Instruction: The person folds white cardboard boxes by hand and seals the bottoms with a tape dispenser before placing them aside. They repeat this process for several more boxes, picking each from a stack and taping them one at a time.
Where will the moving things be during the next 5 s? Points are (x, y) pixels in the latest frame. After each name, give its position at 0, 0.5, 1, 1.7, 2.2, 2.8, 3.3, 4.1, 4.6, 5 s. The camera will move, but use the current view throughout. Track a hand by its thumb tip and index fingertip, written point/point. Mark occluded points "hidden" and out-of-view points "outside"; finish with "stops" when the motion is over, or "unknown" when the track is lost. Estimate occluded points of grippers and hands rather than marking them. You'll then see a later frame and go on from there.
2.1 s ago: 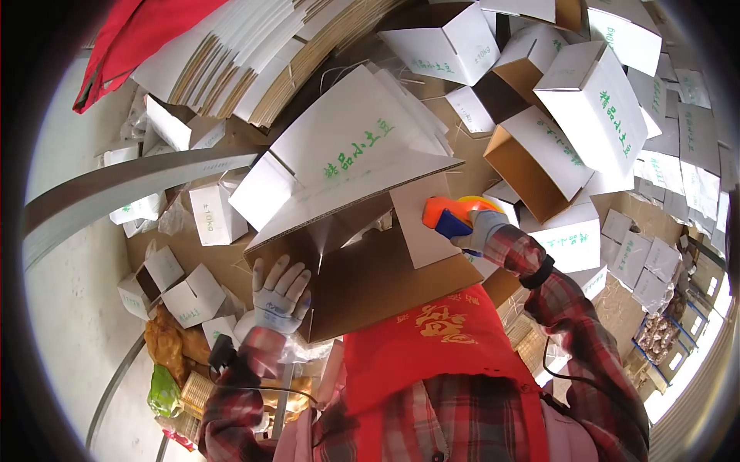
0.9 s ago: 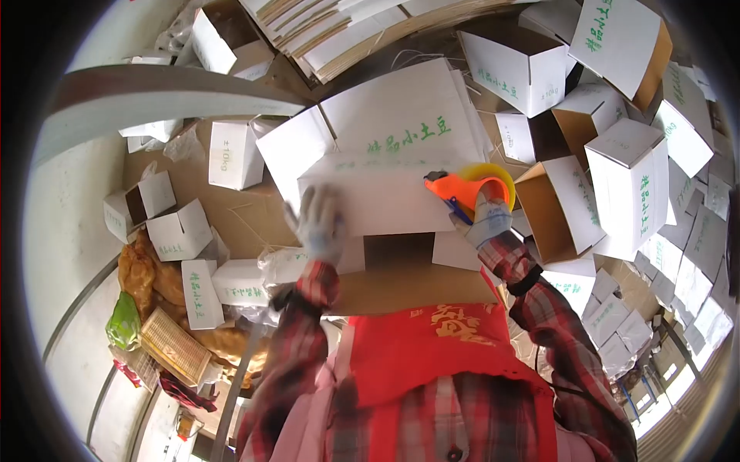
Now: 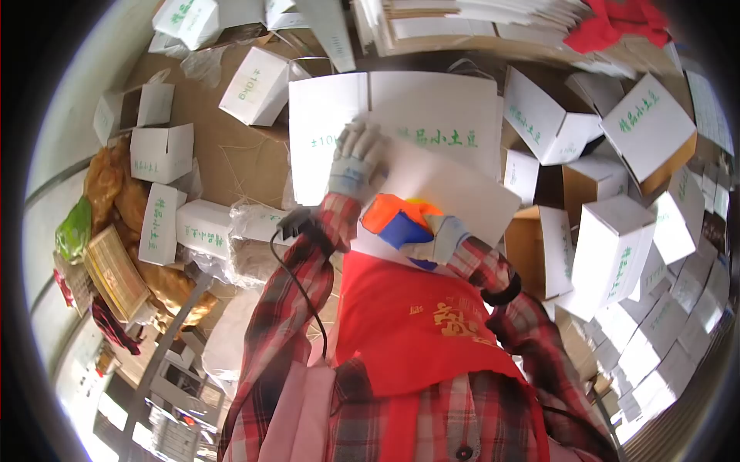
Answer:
orange and blue tape dispenser: (399, 223) (407, 231) (441, 234) (418, 225) (563, 267) (530, 309) (452, 374) (497, 280) (476, 303) (534, 307)
white cardboard box: (430, 202) (417, 193) (424, 189) (423, 194) (406, 202) (448, 218) (437, 333) stops
white cardboard box: (399, 110) (399, 110) (399, 110) (399, 110) (399, 110) (399, 110) (399, 110) (401, 131) (402, 123) (390, 153)
left hand: (383, 163)/(387, 140) (372, 199)/(385, 210) (315, 184)/(324, 180) (331, 173)/(305, 157) (375, 173)/(353, 150) (513, 216)/(515, 188) (516, 322)/(524, 314) (389, 142)/(401, 146) (416, 172)/(420, 183) (382, 188)/(389, 190)
right hand: (415, 253)/(424, 227) (412, 255)/(419, 230) (446, 258)/(456, 241) (416, 241)/(440, 226) (563, 274)/(565, 264) (508, 314)/(513, 313) (447, 372)/(443, 373) (487, 286)/(491, 286) (465, 308)/(464, 315) (515, 306)/(524, 310)

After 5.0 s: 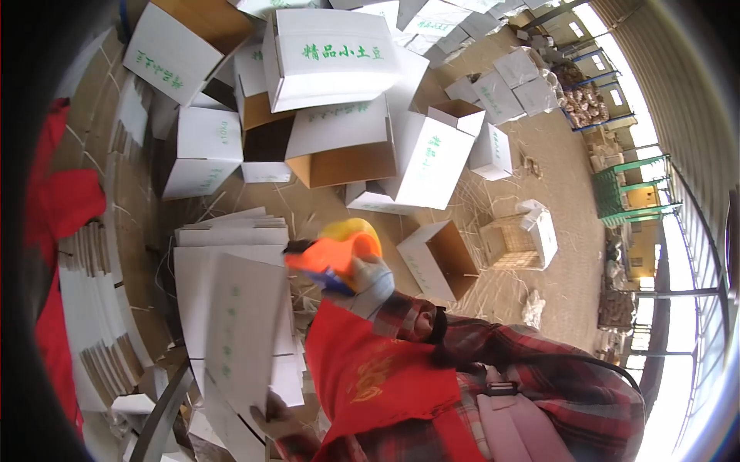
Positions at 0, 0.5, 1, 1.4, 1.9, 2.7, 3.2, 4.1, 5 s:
orange and blue tape dispenser: (335, 256) (221, 315) (181, 284) (193, 308) (268, 284) (273, 272) (224, 313) (275, 394) (272, 386)
white cardboard box: (243, 346) (250, 359) (263, 350) (272, 352) (295, 352) (301, 342) (276, 354) (268, 346) (267, 332)
left hand: (250, 403)/(254, 389) (241, 388)/(235, 384) (317, 335)/(289, 323) (296, 306)/(283, 302) (298, 321)/(294, 315) (291, 346)/(277, 324) (302, 389)/(285, 379) (262, 423)/(255, 423) (275, 408)/(279, 407)
right hand: (327, 297)/(341, 268) (240, 348)/(233, 313) (190, 312)/(192, 283) (211, 331)/(199, 299) (287, 305)/(283, 274) (276, 287)/(274, 261) (243, 334)/(218, 306) (289, 398)/(277, 379) (282, 396)/(271, 372)

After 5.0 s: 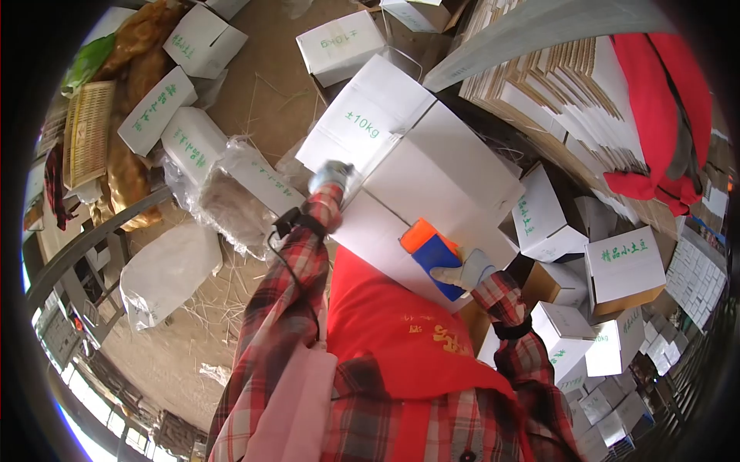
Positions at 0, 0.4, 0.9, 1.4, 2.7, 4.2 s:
orange and blue tape dispenser: (435, 255) (429, 252) (508, 316) (490, 275) (444, 349) (513, 321)
white cardboard box: (422, 219) (422, 224) (417, 229) (384, 211) hidden (521, 317)
white cardboard box: (405, 121) (405, 121) (405, 121) (405, 121) (395, 156) (366, 188)
left hand: (346, 164)/(341, 165) (348, 166)/(340, 158) (400, 185)/(384, 160) (374, 159)/(353, 141) (384, 203)/(391, 199) (478, 249)/(463, 243)
right hand: (433, 274)/(442, 260) (428, 267)/(443, 259) (508, 330)/(511, 316) (484, 299)/(487, 293) (439, 348)/(439, 351) (505, 330)/(507, 329)

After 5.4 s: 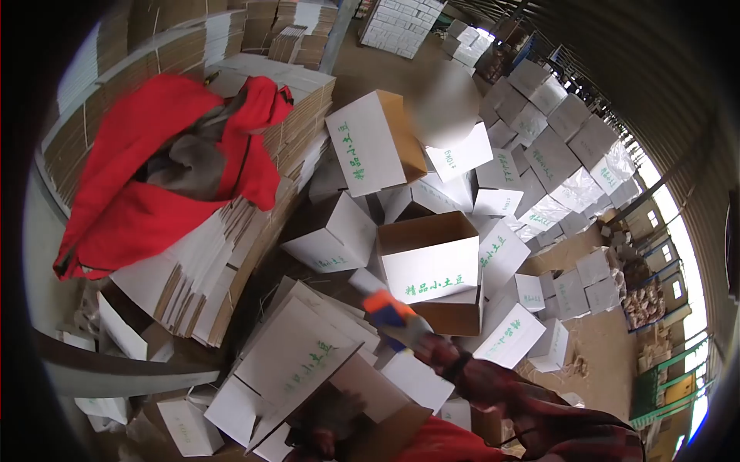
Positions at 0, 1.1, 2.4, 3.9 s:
orange and blue tape dispenser: (391, 319) (317, 409) (334, 425) (297, 442)
white cardboard box: (341, 416) (319, 413) (306, 420) (311, 411)
left hand: (356, 424)/(366, 405) (283, 414)/(261, 406) (298, 436)/(325, 425) (270, 456)/(259, 455)
right hand: (378, 333)/(384, 325) (329, 418)/(320, 402) (347, 432)/(337, 418) (301, 450)/(301, 430)

